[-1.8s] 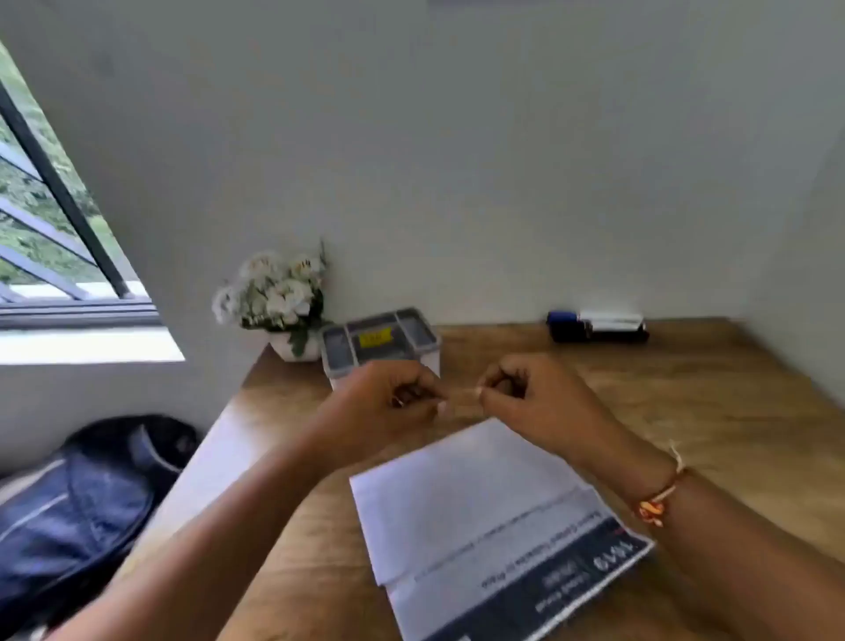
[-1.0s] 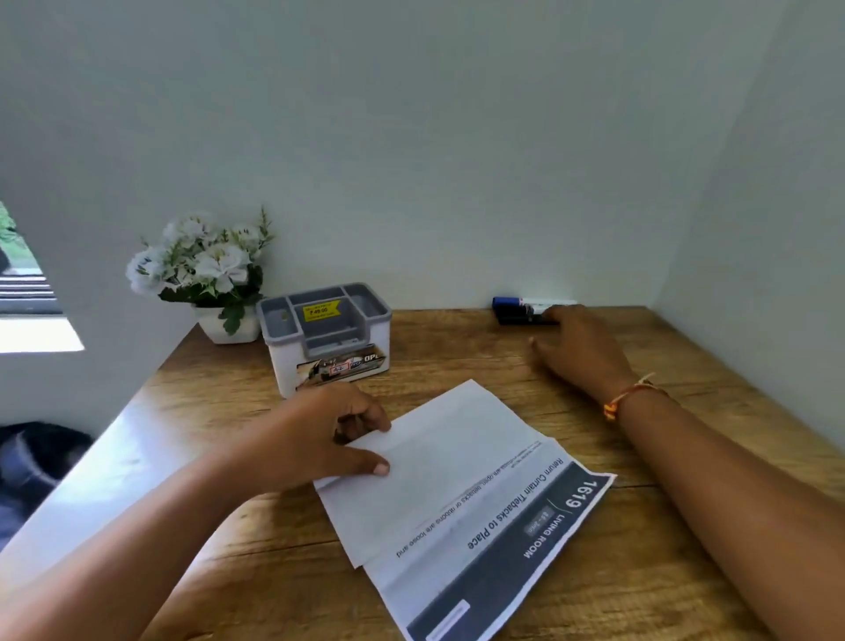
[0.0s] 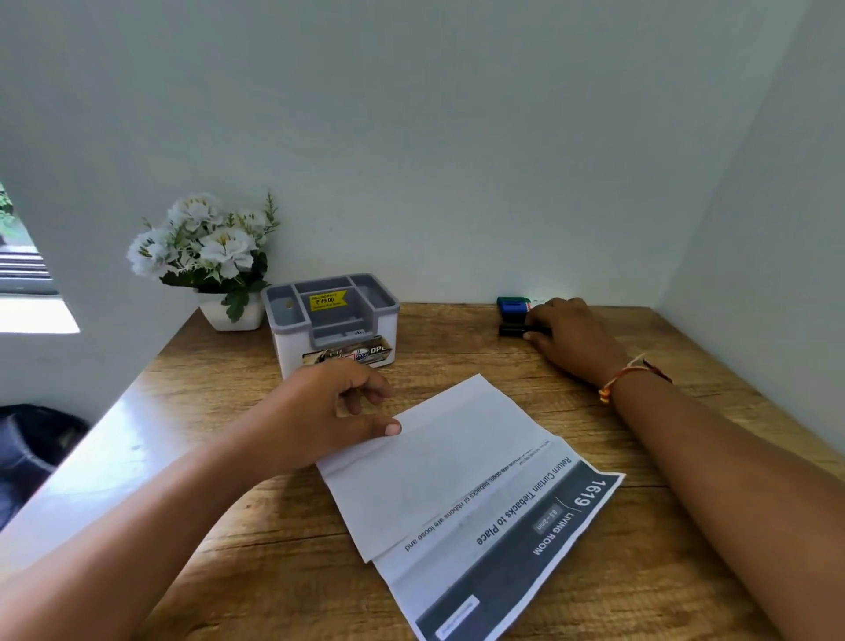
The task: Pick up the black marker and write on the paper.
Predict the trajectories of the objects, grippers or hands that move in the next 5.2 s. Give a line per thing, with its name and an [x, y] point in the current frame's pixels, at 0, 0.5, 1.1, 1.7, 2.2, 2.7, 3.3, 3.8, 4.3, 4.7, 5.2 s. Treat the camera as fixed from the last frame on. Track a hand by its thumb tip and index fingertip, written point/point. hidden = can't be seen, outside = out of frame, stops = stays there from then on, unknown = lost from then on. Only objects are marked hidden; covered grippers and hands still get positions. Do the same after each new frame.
folded printed paper: [469, 502] [469, 502] [469, 502] [469, 502] [457, 527] [467, 511] [446, 491] stops
black marker: [535, 329] [435, 371] [427, 400] [470, 418] [457, 422] [435, 461] [424, 442] [397, 451] stops
black marker cap: hidden [400, 364] [371, 362] [342, 361] [295, 403] [304, 430] stops
left hand: [402, 426]/[398, 392] [396, 393]/[393, 353] [396, 401]/[401, 383] [347, 337]/[363, 347] [341, 451]/[345, 429] [335, 490]/[366, 451] [337, 493]/[368, 449] [337, 477]/[365, 450] [345, 474]/[367, 448] stops
right hand: [527, 335]/[529, 324] [415, 382]/[403, 374] [395, 398]/[379, 408] [437, 373]/[430, 367] [399, 413]/[396, 416] [405, 528]/[386, 457] [367, 452]/[364, 448] [349, 480]/[345, 465] [344, 484]/[347, 478] [340, 486]/[350, 476] [340, 487]/[353, 471]

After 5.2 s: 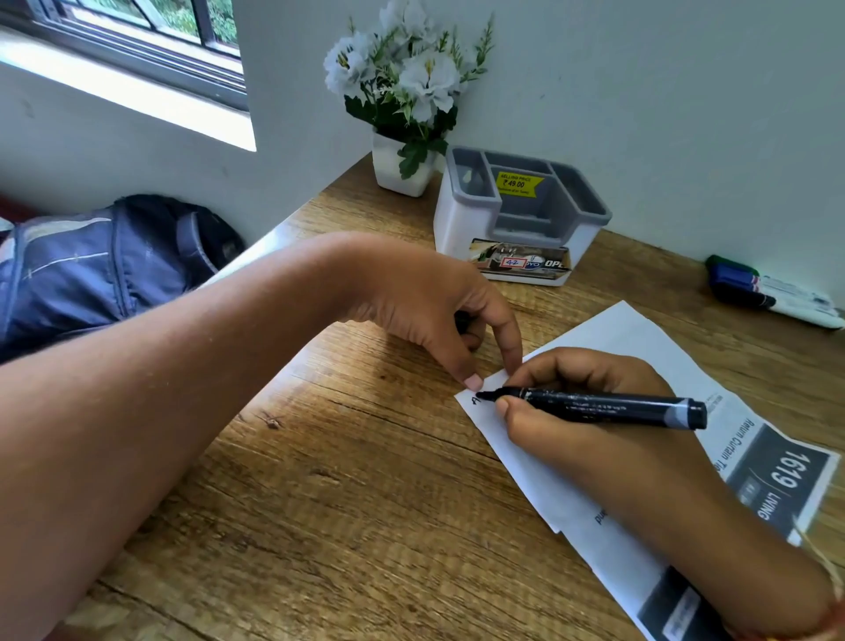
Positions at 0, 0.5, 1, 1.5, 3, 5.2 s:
black marker: [594, 407] [598, 404] [601, 398] [608, 394] [620, 389] [615, 413]
right hand: [487, 405]/[502, 392] [489, 400]/[508, 389] [503, 392]/[512, 383] [517, 390]/[518, 383] [525, 380]/[527, 372] [485, 413]/[494, 398]

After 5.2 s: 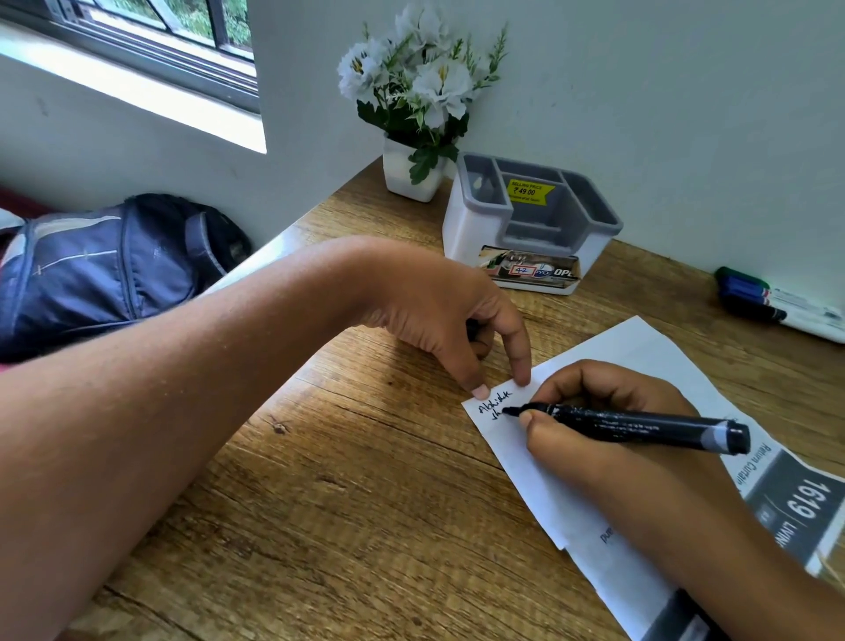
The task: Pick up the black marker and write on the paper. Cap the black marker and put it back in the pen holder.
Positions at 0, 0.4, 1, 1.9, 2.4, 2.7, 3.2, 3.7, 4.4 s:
black marker: [629, 426] [627, 422] [632, 421] [701, 364] [730, 353] [742, 354] [745, 357] [706, 356] [725, 331]
black marker cap: [473, 329] [472, 328] [472, 329] [500, 271] [562, 303] [567, 288] [567, 278] [599, 291] [630, 269]
left hand: [489, 391]/[528, 375] [490, 392]/[529, 376] [491, 392]/[530, 376] [496, 307]/[539, 281] [559, 339]/[578, 307] [561, 313]/[587, 288] [583, 254]/[598, 292] [603, 273]/[601, 297] [632, 279]/[649, 280]
right hand: [495, 422]/[504, 407] [506, 426]/[520, 400] [523, 424]/[533, 406] [617, 341]/[601, 314] [673, 316]/[654, 304] [694, 308]/[671, 300] [687, 316]/[673, 303] [679, 326]/[660, 300] [708, 300]/[700, 280]

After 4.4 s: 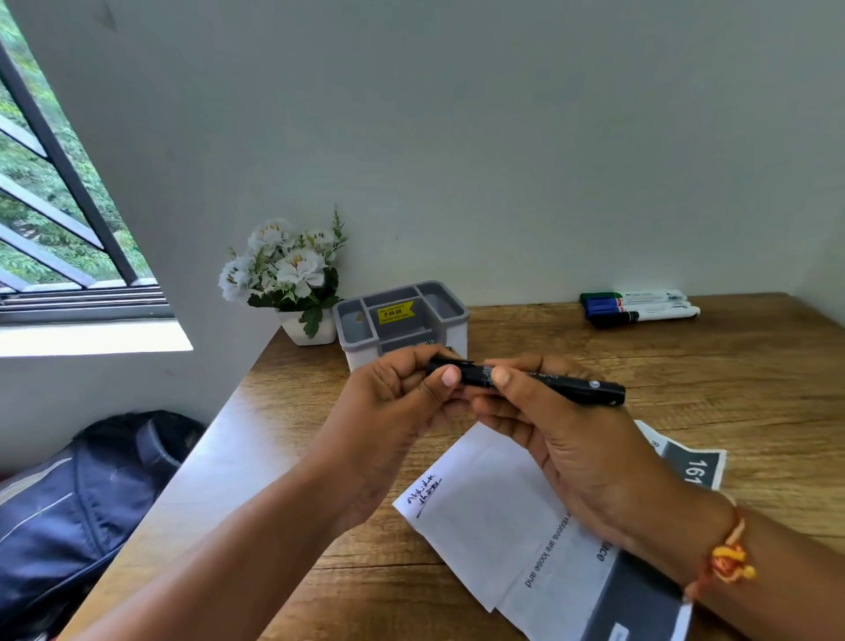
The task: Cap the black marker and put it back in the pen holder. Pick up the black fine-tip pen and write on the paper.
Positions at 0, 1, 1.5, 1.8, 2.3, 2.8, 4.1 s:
black marker: [531, 382] [482, 369] [399, 258] [415, 306] [424, 313] stops
black marker cap: [446, 367] [415, 348] [359, 208] [406, 271] [426, 293] stops
white-barreled black fine-tip pen: [647, 316] [647, 316] [647, 316] [647, 316] [647, 316] [671, 318] [513, 399]
left hand: [455, 372]/[472, 364] [422, 360]/[434, 343] [368, 219]/[361, 196] [411, 277]/[412, 252] [492, 383]/[487, 356] [494, 400]/[492, 375] [472, 392]/[468, 399]
right hand: [500, 371]/[488, 360] [512, 373]/[498, 362] [547, 339]/[522, 325] [539, 344]/[529, 335] [575, 345]/[586, 335] [618, 324]/[617, 320] [476, 401]/[499, 439]

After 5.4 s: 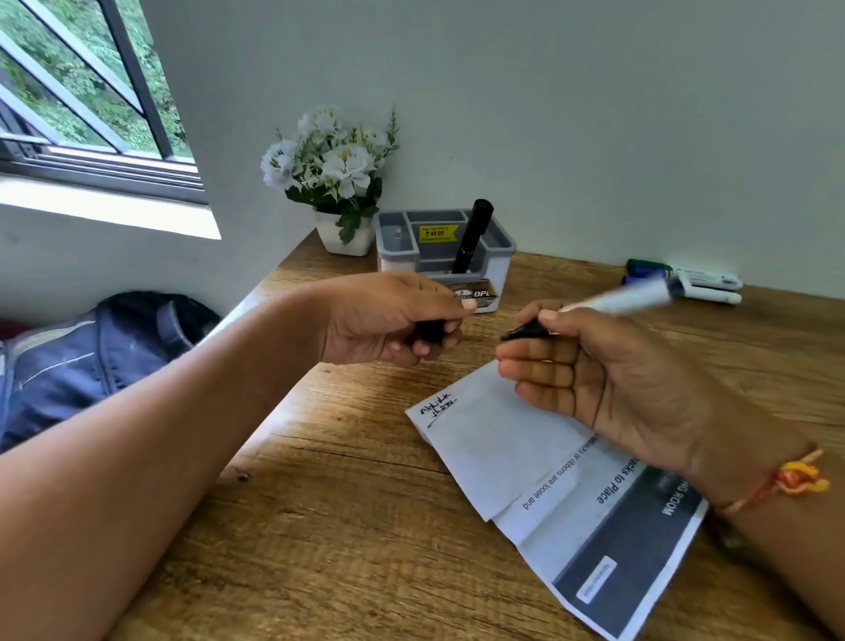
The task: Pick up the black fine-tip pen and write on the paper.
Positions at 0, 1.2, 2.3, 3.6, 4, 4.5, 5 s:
white-barreled black fine-tip pen: [597, 309] [503, 357] [496, 358] [509, 348] [517, 342] [505, 351] [509, 356]
black fine-tip pen cap: [428, 332] [414, 345] stops
left hand: [475, 310]/[454, 335] [429, 407]/[476, 357] stops
right hand: [538, 316]/[510, 321] [460, 377]/[461, 364] [466, 378]/[466, 374] [477, 368]/[475, 369] [484, 365]/[482, 365] [474, 370]/[475, 367] [473, 379]/[474, 381]

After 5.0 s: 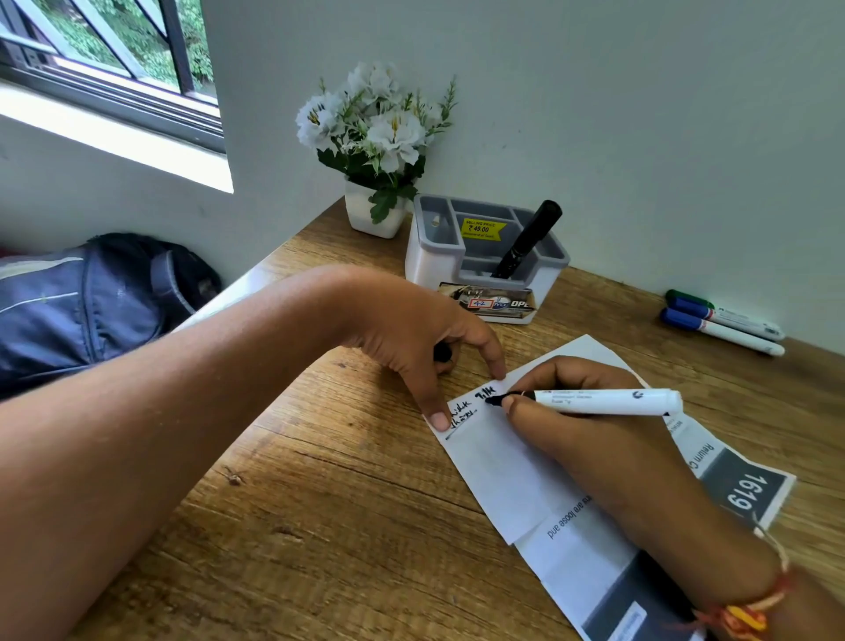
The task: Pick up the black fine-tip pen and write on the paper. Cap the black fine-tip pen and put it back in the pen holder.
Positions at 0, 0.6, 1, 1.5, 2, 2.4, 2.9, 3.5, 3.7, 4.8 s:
white-barreled black fine-tip pen: [586, 400] [588, 406] [588, 403] [592, 401] [596, 398] [616, 387] [702, 352] [674, 365] [674, 366] [675, 350]
black fine-tip pen cap: [442, 353] [442, 351] [442, 352] [441, 352] [442, 351] [441, 353] [484, 315] [510, 343] [511, 342] [573, 294]
left hand: [450, 427]/[510, 375] [452, 423]/[512, 371] [449, 424]/[510, 371] [451, 424]/[512, 373] [453, 422]/[513, 369] [453, 426]/[513, 372] [484, 352]/[516, 311] [501, 395]/[543, 324] [504, 392]/[544, 324] [568, 294]/[587, 286]
right hand: [506, 402]/[508, 405] [508, 408]/[512, 407] [512, 403]/[513, 398] [518, 404]/[520, 401] [521, 402]/[524, 401] [540, 384]/[539, 386] [658, 315]/[616, 295] [622, 322]/[582, 329] [624, 324]/[586, 332] [643, 324]/[634, 311]

